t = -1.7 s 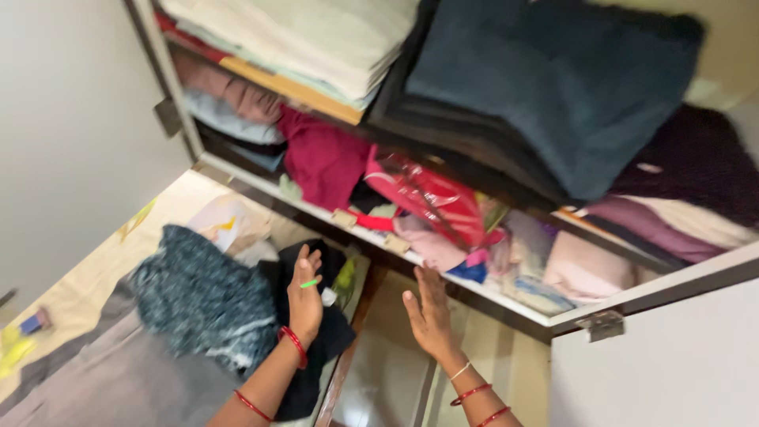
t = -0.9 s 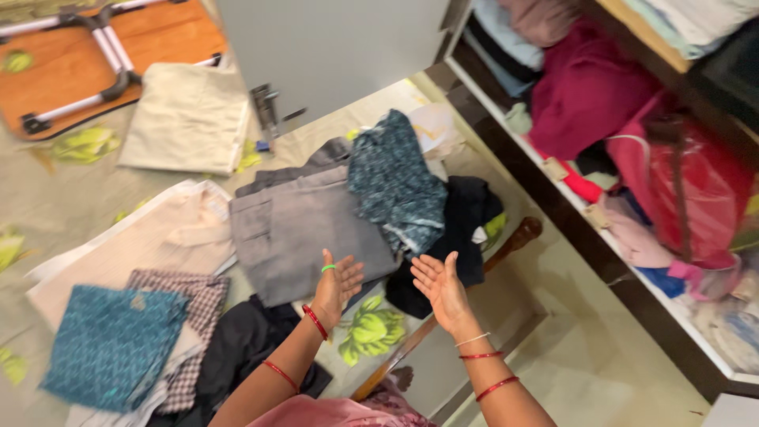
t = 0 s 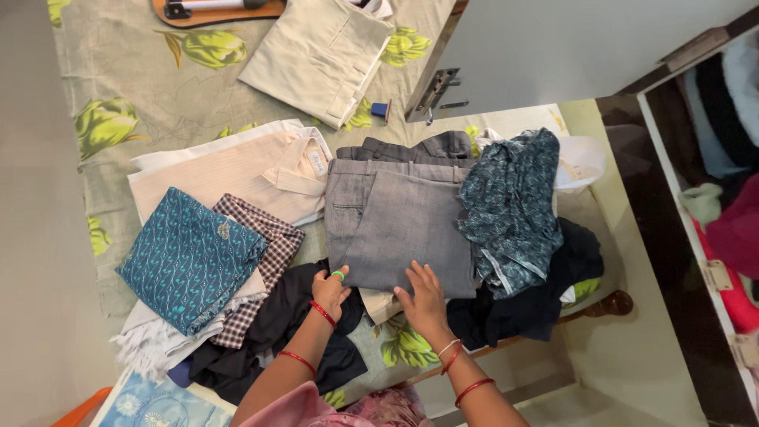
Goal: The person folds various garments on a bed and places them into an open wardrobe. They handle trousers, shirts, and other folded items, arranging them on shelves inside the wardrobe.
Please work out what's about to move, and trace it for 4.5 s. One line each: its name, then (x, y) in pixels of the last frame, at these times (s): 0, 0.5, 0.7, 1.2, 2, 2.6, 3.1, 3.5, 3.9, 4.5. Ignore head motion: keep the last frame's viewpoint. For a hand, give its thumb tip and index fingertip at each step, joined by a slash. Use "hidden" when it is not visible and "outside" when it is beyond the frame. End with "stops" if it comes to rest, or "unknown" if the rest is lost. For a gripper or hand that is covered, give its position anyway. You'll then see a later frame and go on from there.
light grey folded trousers: (397, 231) (405, 227) (404, 223) (383, 251) (379, 253) (349, 272) (331, 282) (332, 278) (341, 287) (512, 319)
left hand: (346, 269)/(330, 268) (364, 262)/(358, 249) (342, 245)/(349, 243) (301, 260)/(318, 258) (342, 286)/(333, 274) (300, 299)/(281, 276) (312, 295)/(302, 251) (308, 297)/(300, 260) (322, 299)/(319, 257) (446, 303)/(471, 254)
right hand: (397, 291)/(409, 271) (410, 282)/(405, 253) (424, 266)/(406, 247) (393, 247)/(389, 233) (430, 282)/(423, 276) (396, 276)/(399, 273) (377, 299)/(371, 255) (382, 295)/(375, 278) (384, 300)/(382, 274) (497, 331)/(510, 295)

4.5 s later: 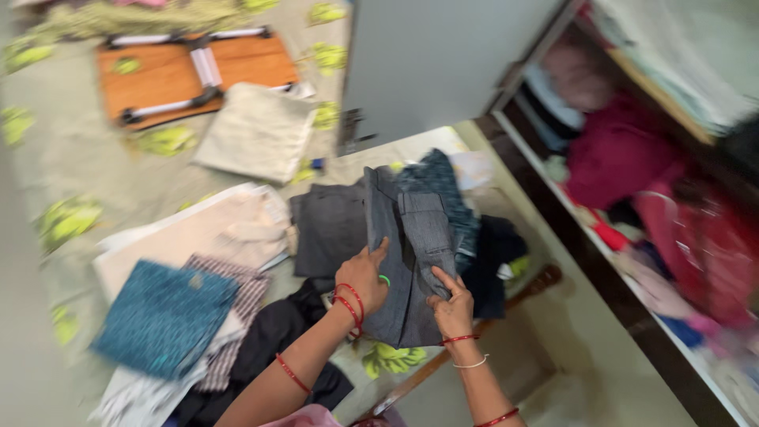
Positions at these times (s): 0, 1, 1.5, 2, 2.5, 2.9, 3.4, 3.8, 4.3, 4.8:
light grey folded trousers: (409, 259) outside outside outside outside outside outside outside outside outside
left hand: (377, 281)/(386, 238) outside outside outside outside outside outside (751, 230)/(742, 181) outside outside
right hand: (431, 302)/(432, 270) outside outside outside outside outside outside outside outside outside

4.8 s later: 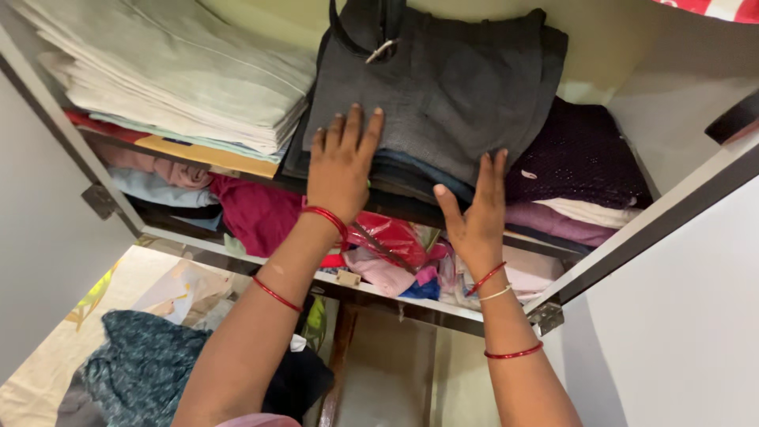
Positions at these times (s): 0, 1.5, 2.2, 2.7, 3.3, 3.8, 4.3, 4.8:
light grey folded trousers: (433, 93) (328, 164) stops
left hand: (359, 162)/(377, 112) (370, 249)/(377, 206) outside outside outside outside outside outside
right hand: (440, 190)/(489, 157) (417, 248)/(438, 213) (252, 419)/(248, 421) outside outside outside outside outside

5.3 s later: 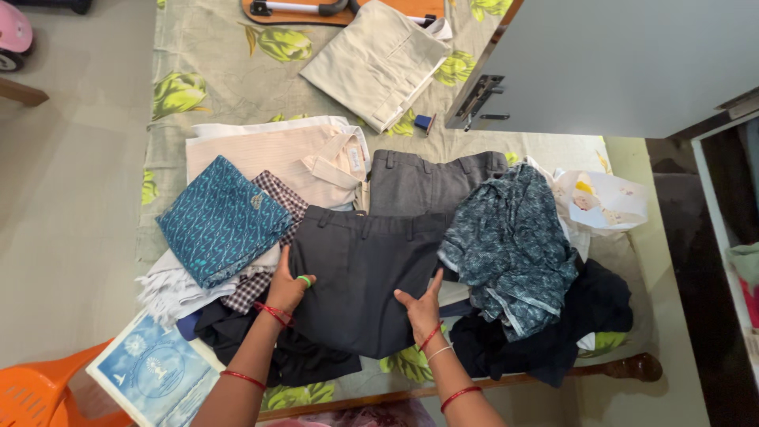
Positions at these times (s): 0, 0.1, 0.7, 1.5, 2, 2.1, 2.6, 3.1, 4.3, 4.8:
near-black folded trousers: (362, 279) (362, 282) (376, 291) (531, 352) outside outside hidden hidden outside hidden
left hand: (314, 275)/(290, 240) (311, 278)/(290, 239) (329, 292)/(347, 252) (455, 288)/(496, 254) (686, 377)/outside outside unknown
right hand: (395, 292)/(435, 266) (392, 297)/(433, 264) (401, 314)/(406, 271) (540, 376)/(564, 332) outside outside unknown

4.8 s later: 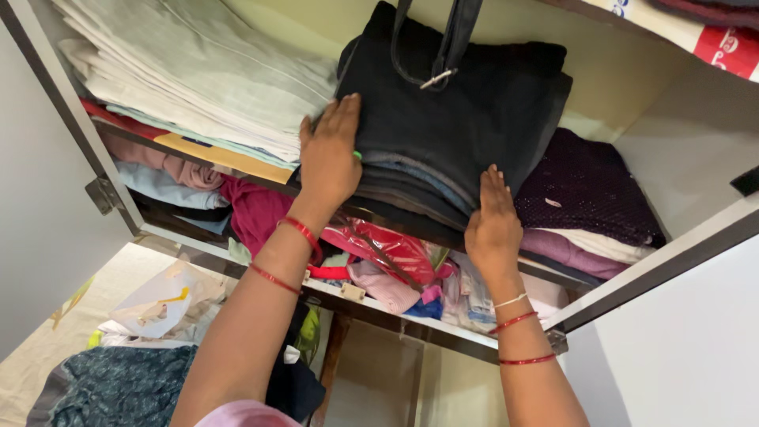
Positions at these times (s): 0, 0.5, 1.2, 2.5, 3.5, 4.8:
near-black folded trousers: (445, 101) (435, 137) (435, 137) hidden hidden hidden
left hand: (348, 153)/(354, 97) (329, 244)/(290, 212) outside/(218, 414) outside outside outside
right hand: (485, 212)/(487, 172) (425, 270)/(461, 234) (369, 362)/(343, 369) outside outside outside

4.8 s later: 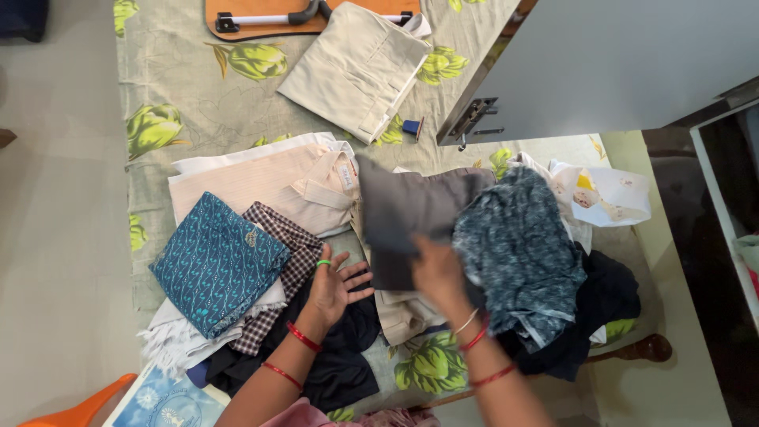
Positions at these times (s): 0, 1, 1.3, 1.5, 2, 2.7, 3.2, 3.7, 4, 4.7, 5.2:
dark grey folded trousers: (403, 231) (385, 275) (381, 273) (381, 278) (365, 304) (360, 300) (370, 317) (427, 341) (486, 372) outside outside
crumpled teal patterned garment: (519, 249) (544, 243) (520, 257) stops
left hand: (325, 248)/(348, 255) (337, 291)/(334, 274) (333, 295)/(323, 268) (325, 294)/(320, 268) (323, 324)/(289, 282) (322, 314)/(296, 268) (335, 311)/(334, 270) (398, 337)/(423, 288) (455, 361)/(495, 316) outside outside
right hand: (413, 259)/(415, 237) (481, 253)/(499, 234) (463, 281)/(460, 297) (460, 301)/(442, 316) (394, 315)/(407, 289) (384, 311)/(397, 280) (397, 322)/(403, 285) (435, 355)/(450, 316) (488, 394)/(516, 354) outside outside

